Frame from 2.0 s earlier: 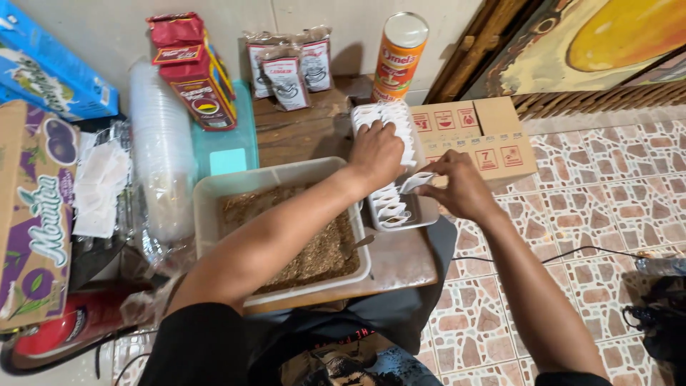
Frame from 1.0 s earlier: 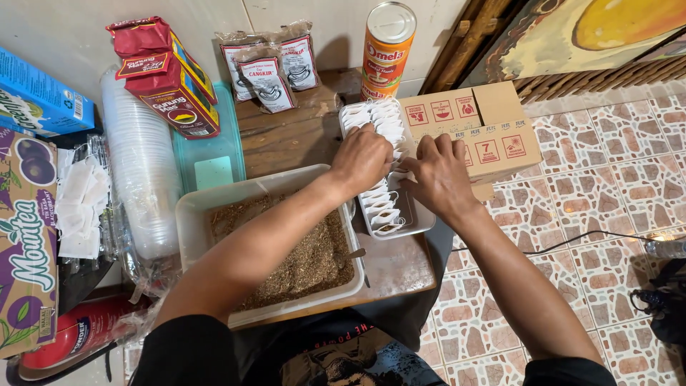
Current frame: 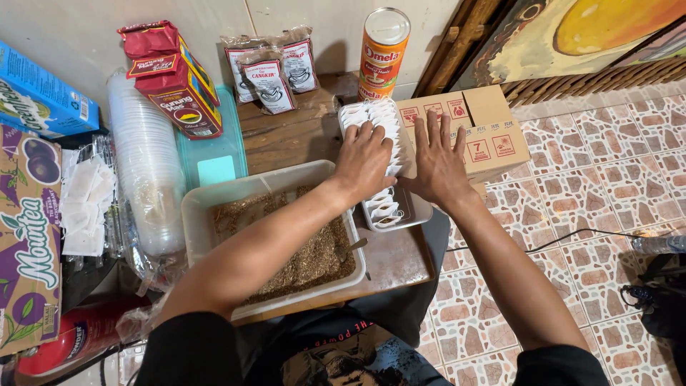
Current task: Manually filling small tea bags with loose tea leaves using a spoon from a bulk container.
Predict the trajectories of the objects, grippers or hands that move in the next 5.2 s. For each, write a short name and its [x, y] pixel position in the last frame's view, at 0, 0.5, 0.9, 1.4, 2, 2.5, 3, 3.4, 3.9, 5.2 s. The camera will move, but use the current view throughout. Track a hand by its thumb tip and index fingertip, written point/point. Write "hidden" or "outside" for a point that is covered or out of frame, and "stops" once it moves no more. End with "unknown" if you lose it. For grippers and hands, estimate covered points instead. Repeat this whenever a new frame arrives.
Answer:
white drawstring tea bag: hidden hidden hidden hidden hidden hidden hidden hidden [72, 200] [249, 224]
left hand: [391, 180]/[385, 148] [386, 173]/[387, 140] [390, 177]/[386, 139] [376, 187]/[368, 138] [285, 215]/[267, 226] [131, 289]/[112, 277] [63, 330]/[46, 323] [67, 322]/[52, 314] [50, 274]/[35, 273] [256, 229]/[250, 221]
right hand: [401, 185]/[419, 121] [397, 187]/[416, 124] [397, 189]/[410, 126] [399, 192]/[407, 124] [369, 166]/[377, 167] [170, 204]/[162, 193] [71, 205]/[61, 206] [77, 202]/[85, 202] [91, 207]/[90, 201] [260, 257]/[251, 232]

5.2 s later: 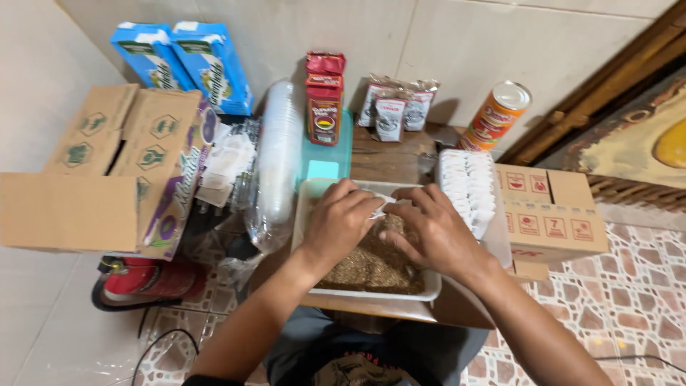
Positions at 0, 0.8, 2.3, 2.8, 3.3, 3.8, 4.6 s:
white drawstring tea bag: [382, 206] [373, 219] [376, 250] [377, 254] [373, 250] [368, 246] [366, 233]
left hand: [381, 214]/[381, 205] [379, 239]/[402, 211] [387, 262]/[392, 236] [375, 257]/[392, 232] [378, 260]/[382, 236] [373, 259]/[377, 233] [372, 247]/[374, 224]
right hand: [385, 234]/[385, 212] [382, 277]/[386, 249] [388, 278]/[389, 263] [379, 271]/[388, 261] [389, 262]/[388, 259] [392, 252]/[393, 254] [383, 247]/[387, 241]

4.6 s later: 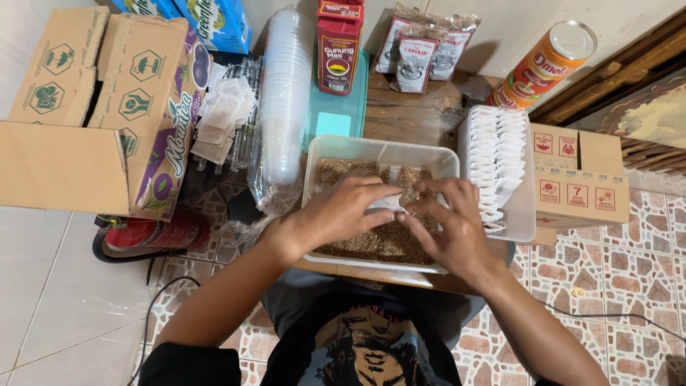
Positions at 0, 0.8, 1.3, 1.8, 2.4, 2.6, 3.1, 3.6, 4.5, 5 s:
white drawstring tea bag: [386, 204] [366, 209] [346, 204] [344, 199] [341, 196] [346, 198] [365, 201] stops
metal spoon: hidden [436, 240] [419, 234] [401, 201] [399, 210] [424, 207] [435, 190] [424, 193] [408, 193] [393, 193]
left hand: [393, 221]/[395, 194] [366, 224]/[380, 190] [348, 217]/[361, 183] [342, 213]/[350, 180] [339, 212]/[347, 178] [344, 213]/[352, 178] [367, 220]/[371, 181] [376, 224]/[376, 185] [373, 220]/[376, 181] [372, 221]/[375, 178]
right hand: [403, 219]/[407, 213] [447, 242]/[450, 225] [412, 236]/[409, 232] [392, 200]/[388, 195] [408, 204]/[402, 196] [439, 195]/[435, 186] [460, 179]/[461, 171] [443, 181]/[443, 173] [419, 189]/[417, 179] [400, 186]/[395, 177]

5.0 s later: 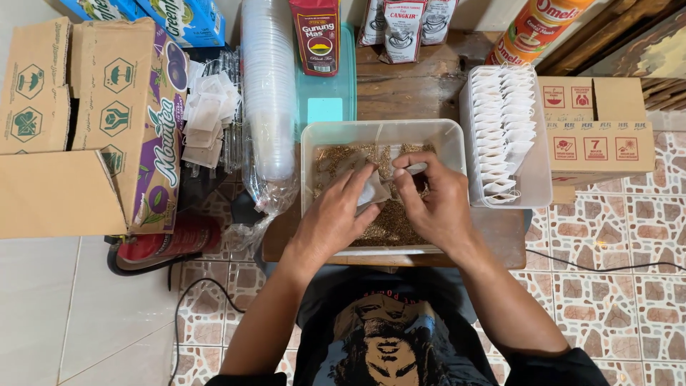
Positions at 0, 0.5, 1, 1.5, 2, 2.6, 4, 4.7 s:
white drawstring tea bag: [371, 191] [364, 190] [360, 185] [343, 177] [341, 179] [349, 183] [373, 187] [380, 188]
metal spoon: [394, 177] [383, 188] [393, 182] [446, 159] [400, 172] [388, 195] [427, 170] [416, 184]
left hand: [375, 210]/[374, 163] [372, 204]/[370, 163] [356, 203]/[360, 160] [342, 196]/[340, 152] [342, 198]/[338, 157] [347, 198]/[353, 161] [376, 200]/[375, 163] [381, 216]/[379, 169]
right hand: [400, 169]/[394, 161] [384, 187]/[374, 184] [406, 187]/[397, 185] [476, 152]/[476, 147] [393, 177]/[389, 174] [392, 193]/[388, 190] [445, 161]/[443, 148] [426, 180]/[424, 171]

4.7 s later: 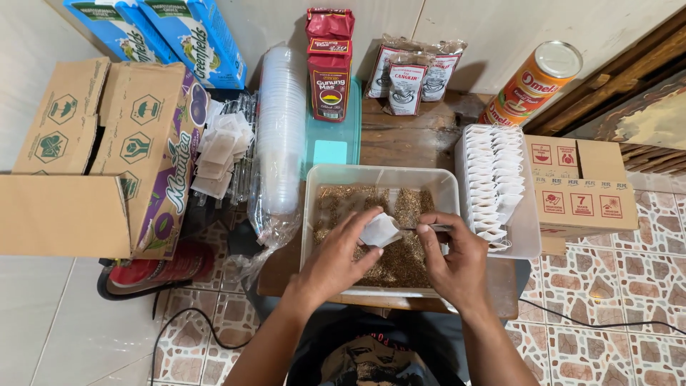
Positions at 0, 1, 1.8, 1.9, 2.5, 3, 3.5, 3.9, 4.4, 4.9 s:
white drawstring tea bag: [379, 229] [376, 233] [349, 215] [352, 216] [348, 221] [340, 218] [362, 236] [371, 240] [378, 240] [377, 240]
metal spoon: [413, 228] [411, 228] [413, 230] [400, 235] [387, 241] [412, 236] [444, 229] [430, 229] [417, 229] [425, 230]
left hand: [378, 257]/[379, 212] [373, 250]/[379, 207] [346, 227]/[353, 189] [350, 230]/[355, 192] [345, 234]/[351, 194] [339, 232]/[343, 187] [358, 252]/[364, 213] [366, 255]/[376, 217] [383, 265]/[384, 219] [367, 255]/[368, 207]
right hand: [423, 225]/[421, 217] [428, 225]/[420, 218] [429, 228]/[426, 220] [410, 230]/[404, 223] [395, 242]/[388, 236] [426, 224]/[422, 215] [464, 219]/[466, 210] [450, 217]/[452, 212] [435, 221]/[434, 215] [444, 226]/[442, 222]

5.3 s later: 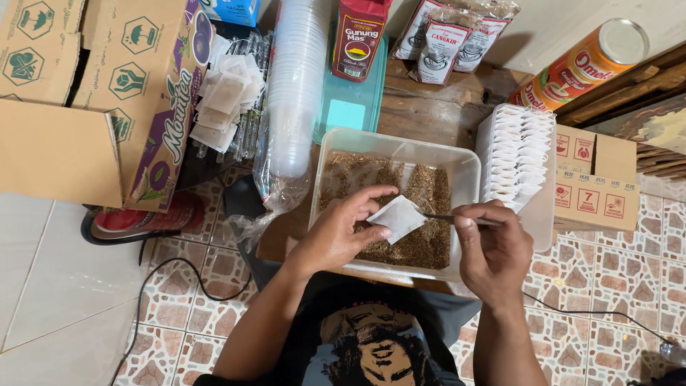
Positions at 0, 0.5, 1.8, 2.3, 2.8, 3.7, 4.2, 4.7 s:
white drawstring tea bag: [397, 218] [402, 223] [408, 230] [406, 222] [404, 198] [369, 188] stops
metal spoon: [442, 218] [449, 222] [448, 237] [443, 223] [441, 198] [421, 219] [413, 220] [405, 221]
left hand: [383, 236]/[389, 191] [390, 236]/[395, 191] [405, 252]/[427, 209] [406, 240]/[428, 196] [408, 218]/[417, 176] [368, 207]/[372, 167] [375, 213]/[380, 169] [375, 210]/[378, 172]
right hand: [464, 215]/[463, 211] [466, 221]/[466, 216] [468, 236]/[466, 232] [463, 223]/[461, 217] [456, 200]/[457, 195] [438, 221]/[438, 213] [409, 216]/[404, 211] [413, 221]/[407, 213]

